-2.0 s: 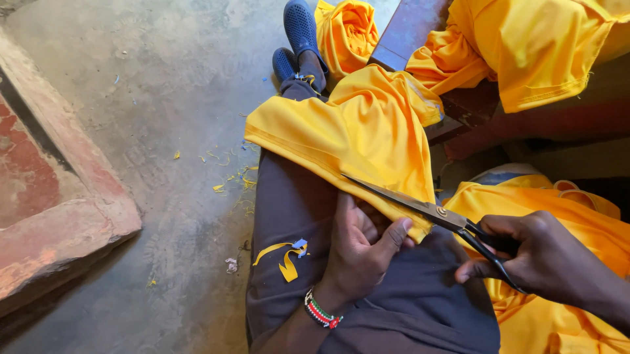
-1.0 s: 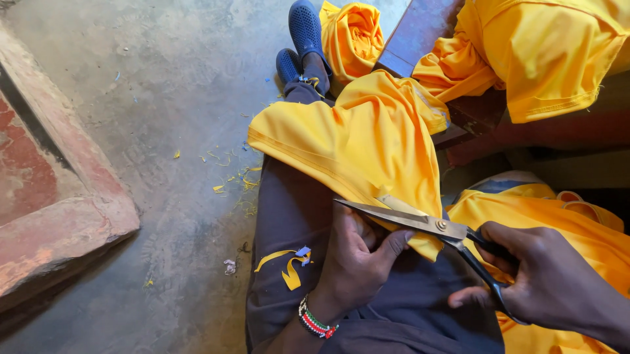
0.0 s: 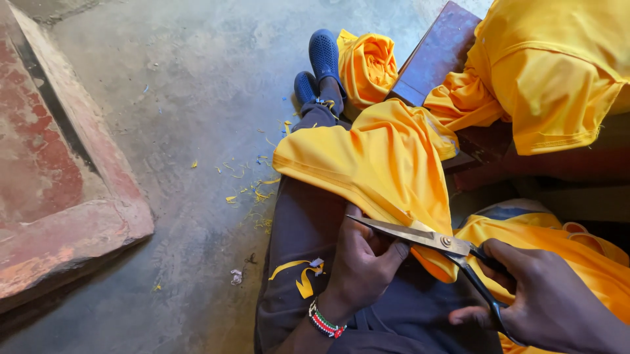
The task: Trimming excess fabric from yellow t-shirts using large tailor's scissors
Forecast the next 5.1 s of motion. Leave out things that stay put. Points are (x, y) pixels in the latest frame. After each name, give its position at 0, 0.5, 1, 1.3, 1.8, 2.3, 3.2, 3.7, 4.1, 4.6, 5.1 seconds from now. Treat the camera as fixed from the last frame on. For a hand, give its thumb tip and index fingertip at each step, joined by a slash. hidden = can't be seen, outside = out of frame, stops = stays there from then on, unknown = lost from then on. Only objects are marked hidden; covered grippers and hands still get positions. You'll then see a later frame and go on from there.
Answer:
large tailor's scissors: (446, 243) (449, 236) (433, 224) (449, 237) (430, 231) (436, 229) (425, 224) (424, 224) (428, 228) (430, 230) (420, 226)
yellow t-shirt: (379, 169) (386, 172) (388, 175) (389, 175) (387, 172) (388, 172) (394, 172) stops
left hand: (409, 243)/(392, 210) (419, 246)/(391, 193) (416, 251)/(386, 192) (387, 231)/(374, 184) (402, 243)/(376, 193) (365, 213)/(364, 192) (378, 227)/(356, 178) (379, 219)/(373, 187) (373, 223)/(363, 186) (382, 234)/(372, 196) (386, 236)/(366, 202)
right hand: (452, 329)/(500, 287) (460, 313)/(511, 291) (450, 295)/(497, 268) (464, 319)/(509, 288) (443, 315)/(494, 274) (448, 303)/(494, 280) (436, 304)/(477, 269) (439, 302)/(482, 271) (437, 313)/(478, 264) (436, 315)/(480, 272) (430, 309)/(477, 272)

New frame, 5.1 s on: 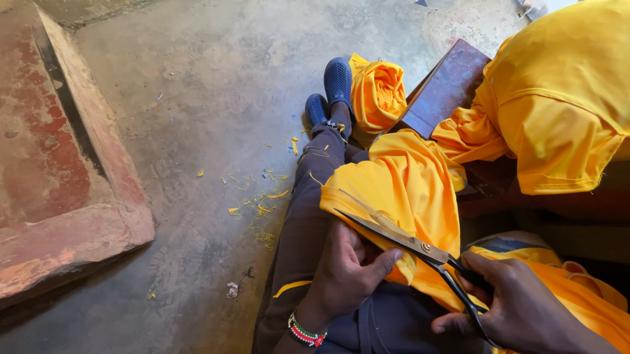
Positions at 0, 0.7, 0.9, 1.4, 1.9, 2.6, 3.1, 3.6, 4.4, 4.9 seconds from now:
large tailor's scissors: (425, 249) (437, 250) (433, 252) (433, 253) (439, 256) (438, 257) (432, 255) (435, 255) (441, 245) (448, 247)
left hand: (395, 258)/(376, 223) (380, 238)/(364, 195) (399, 251)/(377, 198) (397, 252)/(377, 197) (398, 248)/(374, 194) (393, 249)/(368, 190) (395, 252)/(376, 197) (394, 250)/(373, 190) (401, 240)/(380, 188) (399, 224)/(392, 183)
right hand: (433, 332)/(480, 298) (448, 334)/(497, 302) (438, 332)/(489, 304) (439, 324)/(481, 301) (442, 334)/(480, 307) (447, 340)/(485, 311) (438, 336)/(478, 304) (441, 335)/(481, 307) (446, 330)/(473, 287) (454, 331)/(474, 287)

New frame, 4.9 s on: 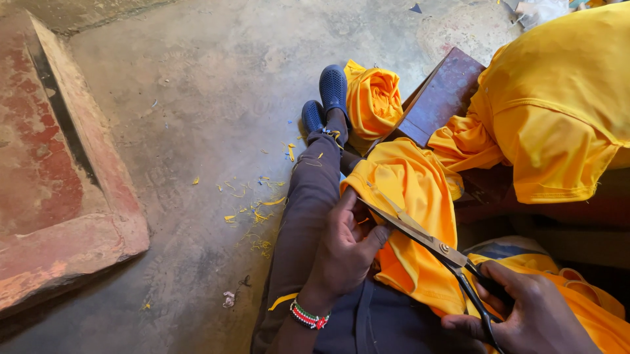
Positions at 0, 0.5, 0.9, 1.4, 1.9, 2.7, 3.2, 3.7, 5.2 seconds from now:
large tailor's scissors: (443, 250) (445, 254) (444, 250) (436, 247) (424, 236) (418, 217) (414, 216) (426, 227) (415, 126)
yellow t-shirt: (411, 199) (413, 196) (415, 195) (417, 197) (393, 216) (379, 209) (374, 204) (387, 211) (375, 222)
long yellow fabric strip: hidden hidden hidden hidden hidden (189, 255) outside stops
left hand: (394, 229)/(386, 188) (404, 241)/(394, 196) (407, 241)/(392, 191) (408, 252)/(397, 201) (298, 216)/(294, 207) (125, 274)/(105, 271) unknown
right hand: (450, 334)/(469, 290) (445, 341)/(475, 293) (450, 323)/(496, 310) (441, 327)/(476, 306) (426, 296)/(463, 298) (415, 268)/(437, 281) (411, 266)/(429, 273) (419, 276)/(441, 283) (396, 192)/(418, 182)

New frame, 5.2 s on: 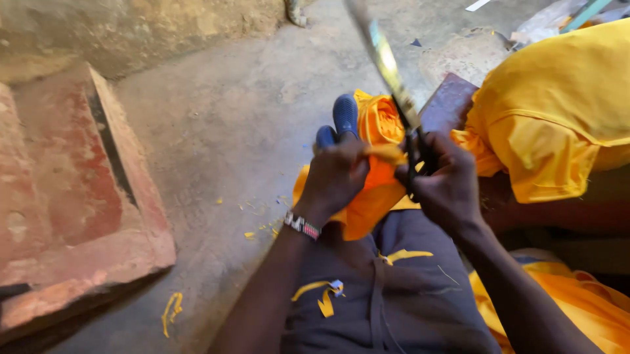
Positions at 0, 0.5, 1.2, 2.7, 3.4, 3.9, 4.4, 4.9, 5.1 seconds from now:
large tailor's scissors: (405, 106) (493, 113) (592, 202) (477, 278) (456, 275) (446, 271) (446, 266) (434, 264) (436, 261)
yellow t-shirt: (374, 192) (411, 180) (421, 191) (368, 200) (373, 197) (370, 198) (372, 200) stops
left hand: (370, 156)/(373, 153) (384, 180)/(379, 146) (298, 164)/(303, 151) (403, 263)/(401, 251) (402, 263)/(393, 254) (404, 269)/(391, 248) (392, 258)/(388, 247) (393, 257)/(383, 248) (397, 259)/(388, 247)
right hand: (391, 164)/(410, 154) (481, 159)/(484, 156) (551, 251)/(562, 245) (496, 349)/(528, 335) outside/(512, 327) (462, 347)/(506, 322) (462, 331)/(491, 322) (449, 339)/(492, 304) (463, 314)/(487, 313)

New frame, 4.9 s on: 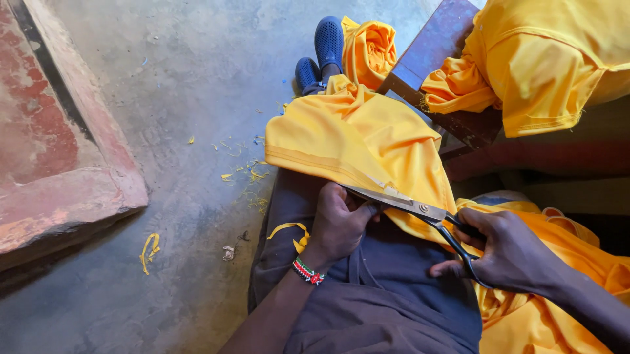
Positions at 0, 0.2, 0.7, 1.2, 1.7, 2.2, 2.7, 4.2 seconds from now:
large tailor's scissors: (423, 209) (424, 207) (419, 205) (416, 204) (407, 196) (400, 197) stops
left hand: (381, 203)/(371, 195) (386, 205)/(376, 193) (371, 201)/(351, 201) (380, 207)/(362, 181) (377, 205)/(360, 184) (363, 200)/(348, 182) (347, 187)/(340, 171) (363, 196)/(349, 172)
right hand: (435, 281)/(479, 246) (449, 257)/(473, 255) (428, 279)/(471, 242) (432, 272)/(472, 239) (427, 256)/(459, 237) (414, 269)/(455, 232) (419, 260)/(460, 235) (425, 248)/(456, 237)

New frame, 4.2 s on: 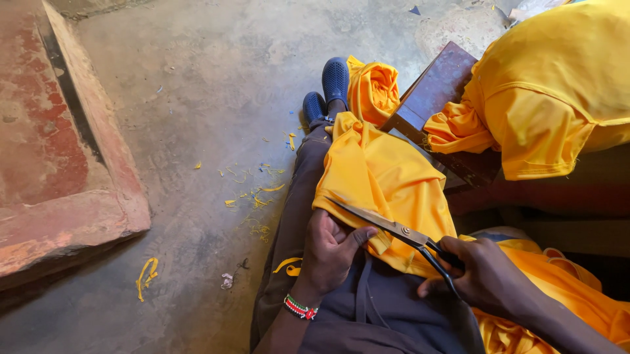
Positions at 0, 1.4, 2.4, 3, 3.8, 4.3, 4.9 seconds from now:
large tailor's scissors: (406, 232) (429, 166) (533, 178) (350, 154) (349, 154) (348, 158) (388, 198)
yellow t-shirt: (382, 185) (397, 201) (416, 173) (408, 167) (412, 176) (415, 183) (392, 180)
left hand: (370, 232)/(356, 208) (430, 301)/(435, 276) (305, 181)/(283, 169) (315, 183)/(319, 190) (313, 188)/(310, 173) (306, 197)/(310, 200) (299, 197)/(300, 196)
right hand: (428, 286)/(459, 276) (418, 226)/(429, 231) (507, 225)/(509, 205) (344, 203)/(361, 192) (345, 202)/(358, 193) (354, 203)/(367, 195) (431, 236)/(445, 213)

